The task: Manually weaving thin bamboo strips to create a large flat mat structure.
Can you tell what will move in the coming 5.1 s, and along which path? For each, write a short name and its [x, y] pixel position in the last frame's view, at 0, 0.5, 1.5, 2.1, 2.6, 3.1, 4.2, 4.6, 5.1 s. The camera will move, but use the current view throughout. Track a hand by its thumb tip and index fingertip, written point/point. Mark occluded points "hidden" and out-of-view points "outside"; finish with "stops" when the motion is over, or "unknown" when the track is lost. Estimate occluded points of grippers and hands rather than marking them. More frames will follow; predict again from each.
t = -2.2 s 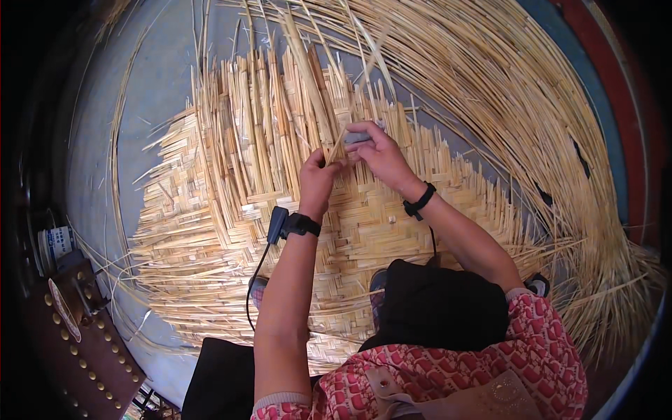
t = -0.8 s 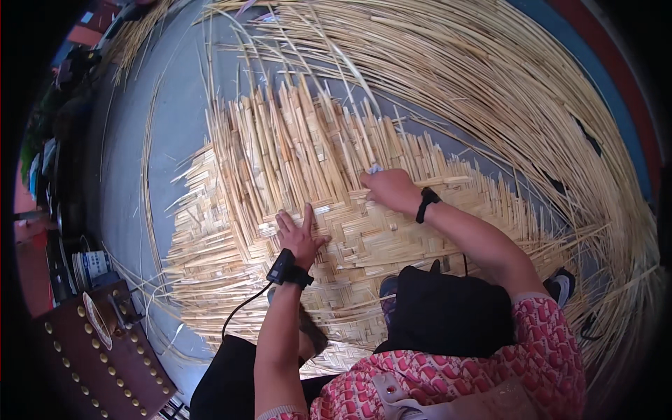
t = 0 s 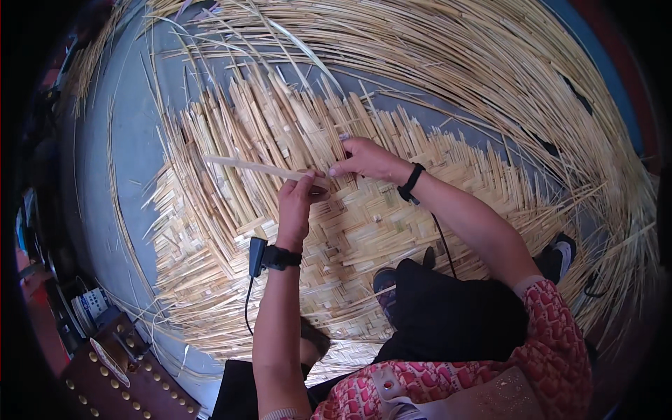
short flat bamboo strip: [271, 170] [377, 166] [402, 157] [419, 153] hidden hidden hidden hidden hidden
long thin bamboo strip: hidden hidden hidden hidden hidden [373, 223] [273, 227] [230, 168] [203, 180]
left hand: [315, 165]/[329, 173] [355, 177]/[362, 157] [370, 160]/[374, 149] [419, 165]/[415, 159] [404, 220]/[402, 208] [335, 231]/[339, 227] [285, 244]/[290, 245] [328, 221]/[331, 212] [329, 205]/[324, 206]
right hand: [340, 171]/[338, 155] [412, 136]/[400, 120] [429, 148]/[428, 138] [420, 146]/[418, 134] [438, 127]/[443, 112] [417, 225]/[408, 220] [420, 256]/[411, 255] [360, 240]/[356, 231] [362, 217]/[361, 215]

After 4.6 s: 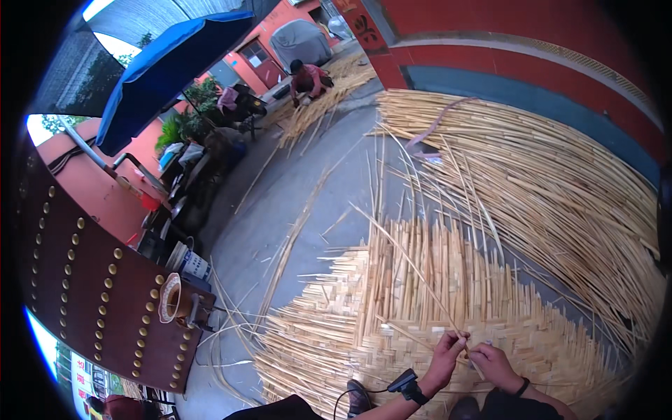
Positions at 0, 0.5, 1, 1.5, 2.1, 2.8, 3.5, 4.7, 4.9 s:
long thin bamboo strip: [420, 275] [395, 272] [423, 281] [426, 299] [458, 283] [483, 249] [542, 222] [545, 265] [536, 249]
left hand: [459, 338]/[462, 335] [462, 332]/[456, 333] [472, 349]/[469, 349] [468, 354]/[465, 349] [480, 349]/[479, 343] [497, 285]/[497, 284] [182, 26]/outside [453, 280]/[446, 279] [458, 295]/[454, 288]
right hand: [472, 359]/[472, 353] [479, 348]/[478, 347] [477, 360]/[476, 358] [471, 373]/[476, 368] [480, 370]/[479, 367] [534, 377]/[533, 379] [523, 343]/[519, 348] [529, 327]/[524, 320] [523, 335]/[518, 329]

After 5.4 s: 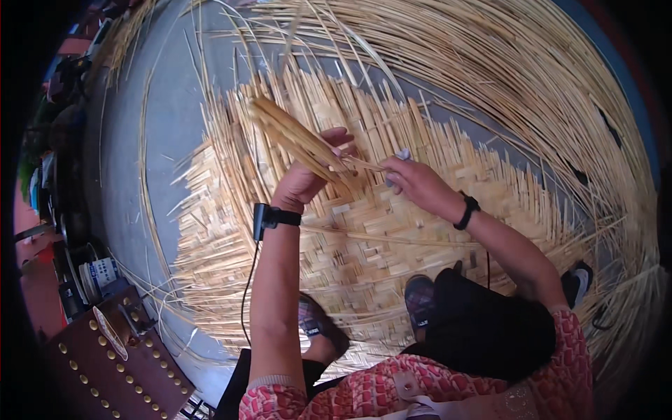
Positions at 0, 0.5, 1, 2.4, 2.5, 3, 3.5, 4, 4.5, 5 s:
long thin bamboo strip: [357, 162] [330, 203] [359, 164] [389, 185] [395, 184] [337, 175] [378, 190] [395, 173] [430, 174] [424, 221]
left hand: [333, 146]/[341, 135] [313, 215]/[308, 217] [378, 168]/[379, 175] [372, 191]/[373, 184] [383, 196]/[383, 190] [366, 183]/[363, 176] [319, 208]/[311, 203] [329, 198]/[320, 194] [365, 185]/[367, 164] [398, 203]/[409, 197]
right hand: [397, 177]/[390, 167] [434, 180]/[432, 173] [399, 158]/[392, 152] [392, 151]/[384, 135] [385, 149]/[378, 134] [363, 182]/[382, 176] [406, 179]/[407, 173] [423, 164]/[419, 164] [449, 173]/[452, 167] [433, 148]/[426, 144]

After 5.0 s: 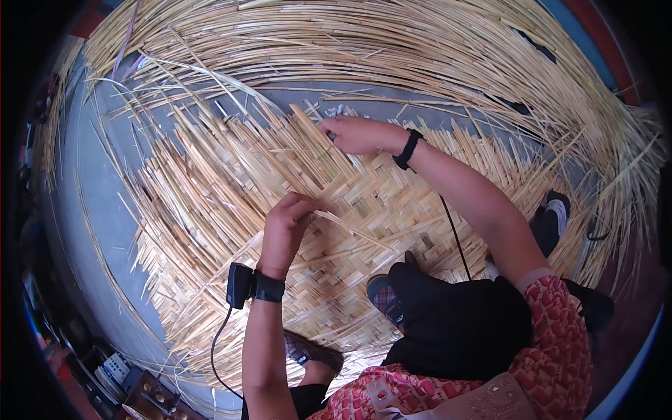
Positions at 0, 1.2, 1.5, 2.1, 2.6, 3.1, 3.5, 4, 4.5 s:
long thin bamboo strip: [346, 225] [361, 165] [371, 158] hidden hidden hidden hidden hidden hidden
narrow bamboo strip: [226, 268] [226, 268] [226, 268] [226, 268] [226, 268] [226, 268] [226, 268] [218, 280] [165, 245]
left hand: [313, 217]/[321, 207] [349, 173]/[353, 162] [358, 169]/[358, 160] [340, 206]/[339, 198] [247, 338]/[250, 326] outside [241, 304]/[239, 290] [226, 246]/[224, 232] [209, 218]/[212, 211]
right hand: [334, 141]/[327, 140] [371, 130]/[372, 110] [359, 149]/[347, 139] [348, 155]/[341, 141] [332, 133]/[339, 121] [330, 145]/[327, 140] [422, 168]/[413, 148] [239, 266]/[223, 257] [259, 241]/[256, 236]

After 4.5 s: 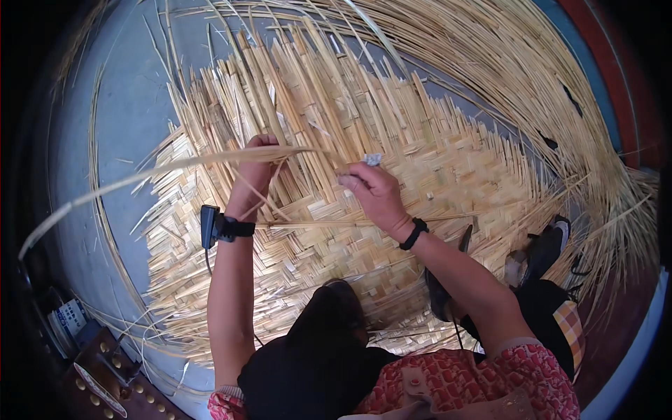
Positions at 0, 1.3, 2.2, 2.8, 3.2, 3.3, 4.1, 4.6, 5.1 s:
narrow bamboo strip: [215, 157] [228, 147] [236, 106] hidden hidden hidden hidden hidden hidden
wide flat bamboo strip: [341, 224] [341, 224] [341, 224] [341, 224] [344, 223] [314, 243] [263, 249] [267, 115] [295, 104]
left hand: [276, 146]/[278, 142] [219, 209]/[221, 211] [224, 185]/[241, 175] [210, 250]/[205, 241] [286, 270]/[290, 258] [278, 265]/[279, 249] [291, 257]/[289, 247] [229, 184]/[226, 188] [243, 169]/[260, 152]
right hand: [343, 181]/[340, 175] [279, 206]/[283, 200] [276, 199]/[272, 193] [254, 172]/[260, 157] [345, 231]/[348, 224] [325, 241]/[325, 232] [317, 255]/[322, 243] [316, 169]/[310, 163] [302, 138]/[293, 133]

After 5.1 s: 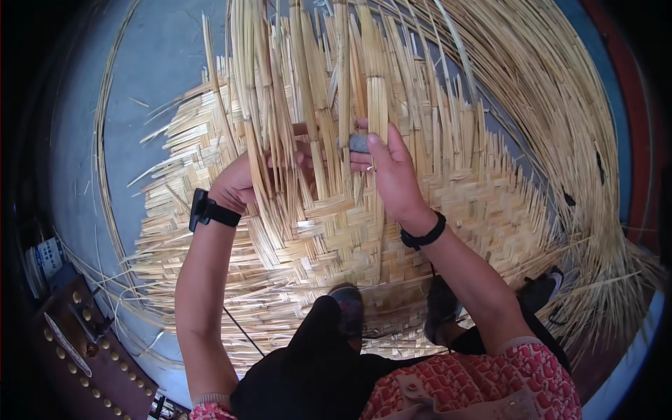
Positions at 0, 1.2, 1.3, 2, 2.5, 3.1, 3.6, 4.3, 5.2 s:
wide flat bamboo strip: [377, 94] [236, 197] [237, 202] [224, 209] [235, 208] [275, 200] [371, 188] [435, 173] [353, 158]
left hand: [303, 147]/[321, 132] [212, 188]/[209, 181] [219, 189]/[215, 182] [199, 203]/[205, 204] [233, 202]/[228, 197] [306, 208]/[263, 183] [296, 219]/[256, 192] [394, 187]/[393, 162] [331, 158]/[346, 160]
right hand: [375, 133]/[364, 124] [378, 159]/[383, 147] [376, 166]/[381, 154] [392, 170]/[399, 168] [387, 167]/[395, 167] [391, 170]/[399, 168] [427, 188]/[436, 171] [527, 257]/[518, 249] [398, 143]/[405, 136]

